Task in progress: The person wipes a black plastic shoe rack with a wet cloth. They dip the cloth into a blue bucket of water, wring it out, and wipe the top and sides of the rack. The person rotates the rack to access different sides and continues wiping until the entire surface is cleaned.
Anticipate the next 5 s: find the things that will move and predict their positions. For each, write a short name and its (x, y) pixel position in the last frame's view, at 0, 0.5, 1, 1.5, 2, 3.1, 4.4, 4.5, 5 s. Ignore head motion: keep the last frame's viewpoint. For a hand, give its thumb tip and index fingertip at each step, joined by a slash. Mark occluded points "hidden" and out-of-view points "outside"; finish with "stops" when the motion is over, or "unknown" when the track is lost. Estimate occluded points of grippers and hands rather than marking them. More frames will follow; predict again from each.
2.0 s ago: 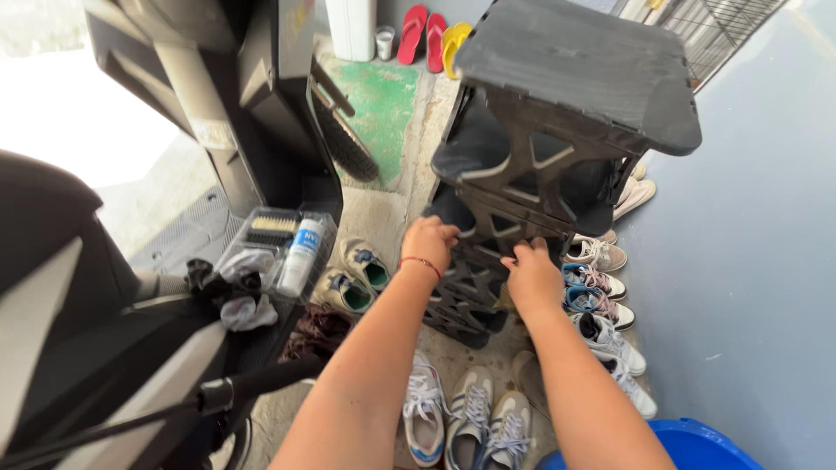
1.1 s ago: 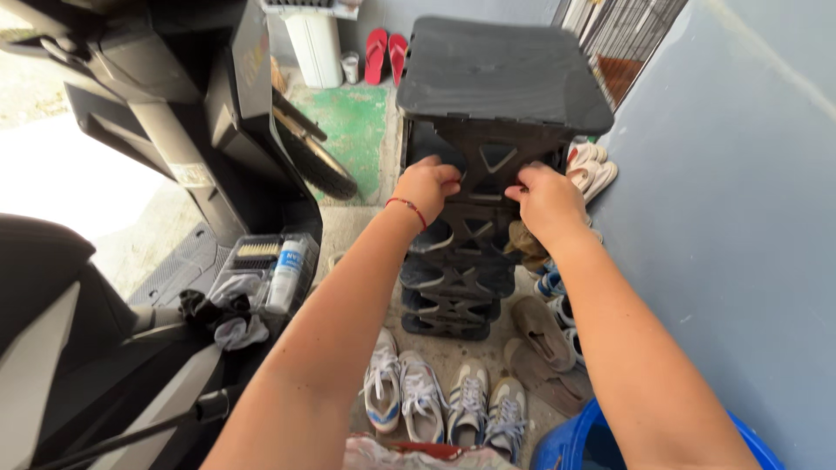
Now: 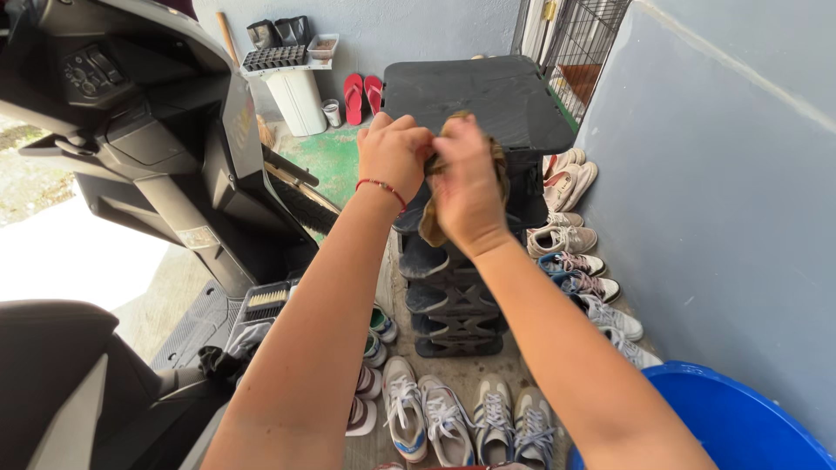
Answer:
brown cleaning cloth: (460, 176) (481, 196) (506, 181) (522, 230) (481, 250) (460, 196) (409, 280) (408, 277) (411, 195)
left hand: (427, 149)/(434, 150) (434, 157)/(438, 154) (431, 161)/(437, 158) (430, 160)/(441, 158) (429, 164)/(439, 160) (418, 160)/(429, 157) (359, 226)/(353, 228) (365, 232)/(367, 236) (419, 209)/(418, 199)
right hand: (443, 170)/(447, 138) (452, 224)/(427, 203) (472, 180)/(477, 144) (523, 256)/(506, 238) (469, 253)/(466, 238) (435, 222)/(458, 189) (422, 247)/(409, 233) (421, 248)/(407, 225) (497, 159)/(496, 146)

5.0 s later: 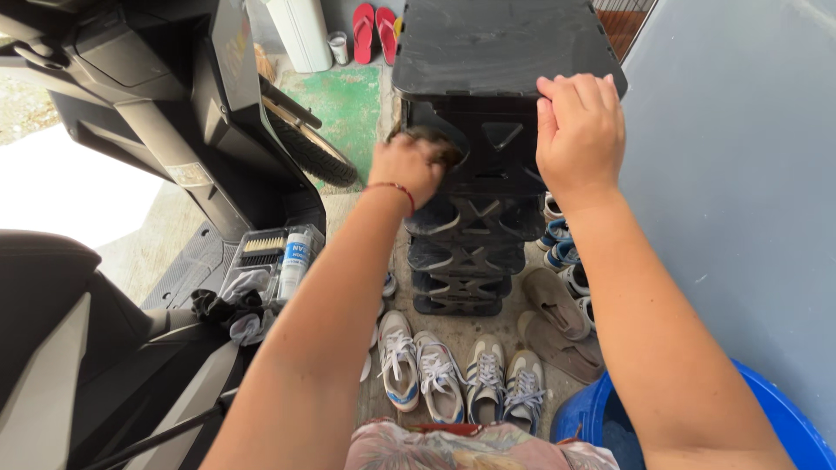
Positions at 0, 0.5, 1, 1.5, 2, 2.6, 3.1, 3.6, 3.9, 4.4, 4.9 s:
black plastic shoe rack: (486, 150) (487, 157) (486, 154) (489, 150) (492, 156) (496, 155) (498, 160) (497, 177) (502, 172) (501, 176) (496, 178)
brown cleaning cloth: (428, 145) (424, 208) (444, 239) (476, 217) (488, 228) (499, 272) (500, 194) (530, 219) (537, 221) (441, 241) (477, 234)
left hand: (437, 162)/(436, 150) (439, 231)/(430, 208) (473, 250)/(454, 236) (497, 244)/(487, 215) (499, 229)/(494, 216) (501, 279)/(493, 248) (465, 146)/(463, 136) (476, 160)/(475, 149) stops
right hand: (537, 104)/(539, 87) (536, 102)/(536, 90) (536, 105)/(535, 95) (541, 102)/(541, 94) (545, 106)/(544, 98) (529, 216)/(534, 214) (490, 227)/(504, 193) (516, 226)/(529, 207) (528, 241)/(532, 221) (440, 248)/(448, 232) (476, 250)/(486, 219)

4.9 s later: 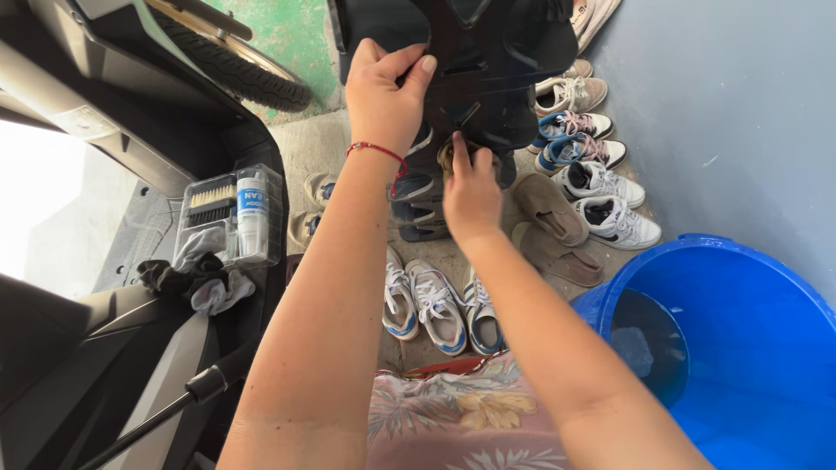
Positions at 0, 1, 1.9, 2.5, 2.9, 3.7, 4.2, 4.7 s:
black plastic shoe rack: (460, 78) (454, 69) (448, 48) (455, 42) (460, 47) (460, 61) (455, 57) (461, 61)
brown cleaning cloth: (451, 157) (441, 147) (507, 209) (439, 204) (495, 206) (469, 190) (423, 216) (510, 200)
left hand: (431, 62)/(422, 46) (421, 72)/(416, 50) (376, 89)/(372, 52) (422, 167)/(414, 126) (403, 181)/(417, 131) (394, 183)/(420, 146) (392, 187)/(419, 140) (396, 175)/(421, 142)
right hand: (453, 176)/(458, 137) (427, 192)/(403, 162) (505, 214)/(502, 194) (434, 198)/(444, 170) (490, 223)/(484, 207) (456, 222)/(451, 195) (405, 222)/(404, 209) (514, 216)/(512, 187)

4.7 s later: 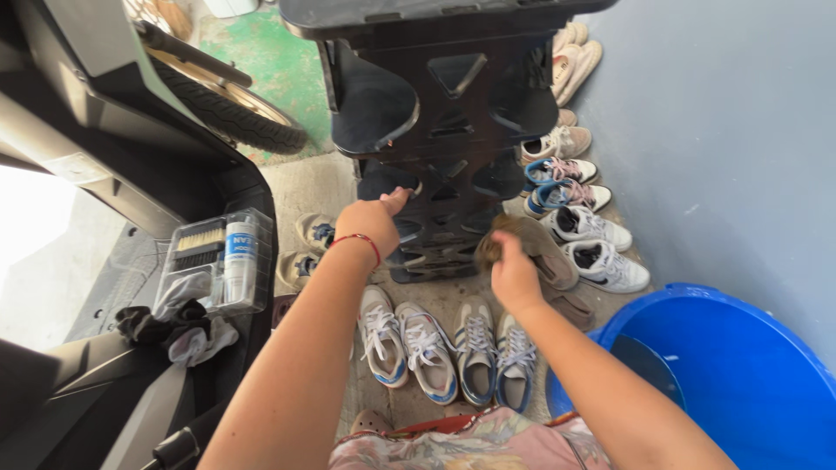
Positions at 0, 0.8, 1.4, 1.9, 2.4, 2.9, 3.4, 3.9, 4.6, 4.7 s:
black plastic shoe rack: (447, 115) (436, 106) (431, 94) (428, 109) (411, 101) (425, 103) (429, 100) (437, 110) (444, 121) (444, 123)
brown cleaning cloth: (496, 245) (473, 240) (491, 217) (509, 193) (501, 201) (509, 89) (521, 128) (484, 202) (426, 265) (424, 256)
left hand: (383, 221)/(408, 189) (372, 229)/(401, 188) (379, 237)/(398, 191) (379, 239)/(399, 194) (373, 240)/(395, 195) (375, 242)/(395, 196) (376, 239)/(396, 192) (372, 241)/(400, 194) (381, 239)/(403, 192) (385, 245)/(404, 193)
right hand: (500, 261)/(498, 232) (506, 222)/(502, 204) (449, 119)/(443, 107) (520, 210)/(510, 192) (502, 140)/(513, 113) (515, 101)/(512, 89) (493, 116)/(478, 113) (475, 215)/(480, 186) (447, 261)/(445, 248) (437, 252)/(439, 237)

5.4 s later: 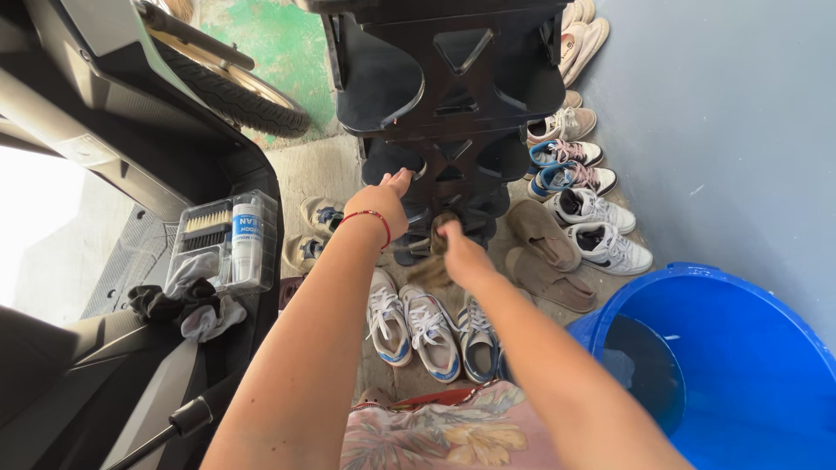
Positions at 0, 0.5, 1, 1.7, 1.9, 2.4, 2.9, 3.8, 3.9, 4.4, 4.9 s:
black plastic shoe rack: (452, 98) (451, 97) (450, 100) (440, 136) (440, 139) (443, 136) (443, 133) (446, 130) (450, 131) (452, 121) (453, 113)
brown cleaning cloth: (438, 251) (482, 205) (439, 221) (416, 234) (416, 250) (452, 227) (442, 229) (435, 221) (438, 227) (470, 214) (459, 214)
left hand: (388, 215)/(410, 168) (385, 213)/(412, 164) (385, 211)/(411, 162) (385, 206)/(407, 158) (367, 196)/(361, 158) (416, 239)/(415, 195) (411, 251)/(416, 198) (408, 244)/(416, 193) (408, 247)/(417, 196) (411, 217)/(387, 218) (438, 215)/(419, 211)
right hand: (453, 250)/(446, 231) (470, 218)/(482, 199) (430, 223)/(441, 221) (417, 233)/(414, 232) (430, 245)/(433, 244) (446, 219)/(451, 217) (449, 226)/(450, 221) (438, 222)/(439, 220) (451, 223)/(453, 221) (443, 192)/(454, 177) (442, 186)/(447, 184)

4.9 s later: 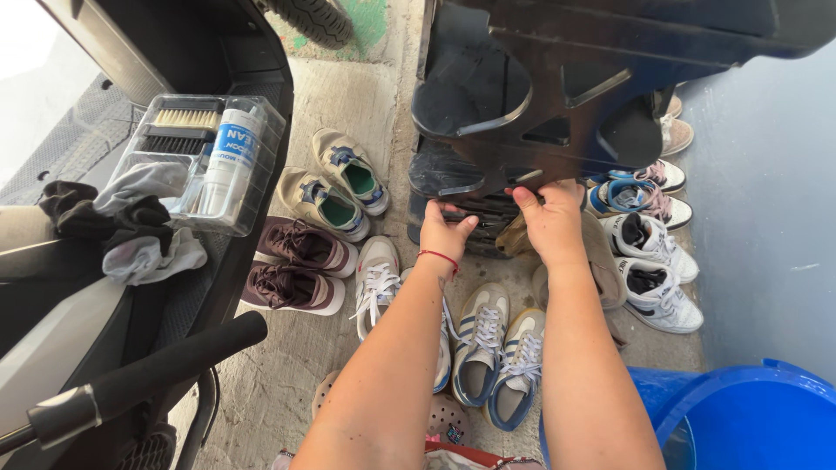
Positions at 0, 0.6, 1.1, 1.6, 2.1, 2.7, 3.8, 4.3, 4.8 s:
black plastic shoe rack: (549, 98) (558, 90) (564, 88) (557, 93) (553, 94) (553, 93) (556, 92) (558, 96) (554, 98)
brown cleaning cloth: (516, 235) (519, 232) (522, 230) (529, 235) (529, 243) (528, 229) (525, 242) (518, 251) (506, 251)
left hand: (476, 219)/(454, 205) (477, 213)/(444, 186) (477, 213)/(444, 189) (501, 217)/(434, 198) (505, 220)/(433, 197) (501, 216)/(426, 196) (489, 218)/(440, 205) (474, 215)/(453, 201) (463, 220)/(451, 201)
right hand: (509, 192)/(512, 189) (517, 179)/(519, 178) (523, 177)/(525, 176) (532, 198)/(551, 191) (527, 209)/(533, 193) (523, 198)/(532, 193) (524, 201)/(530, 196) (524, 213)/(537, 199) (514, 213)/(525, 203)

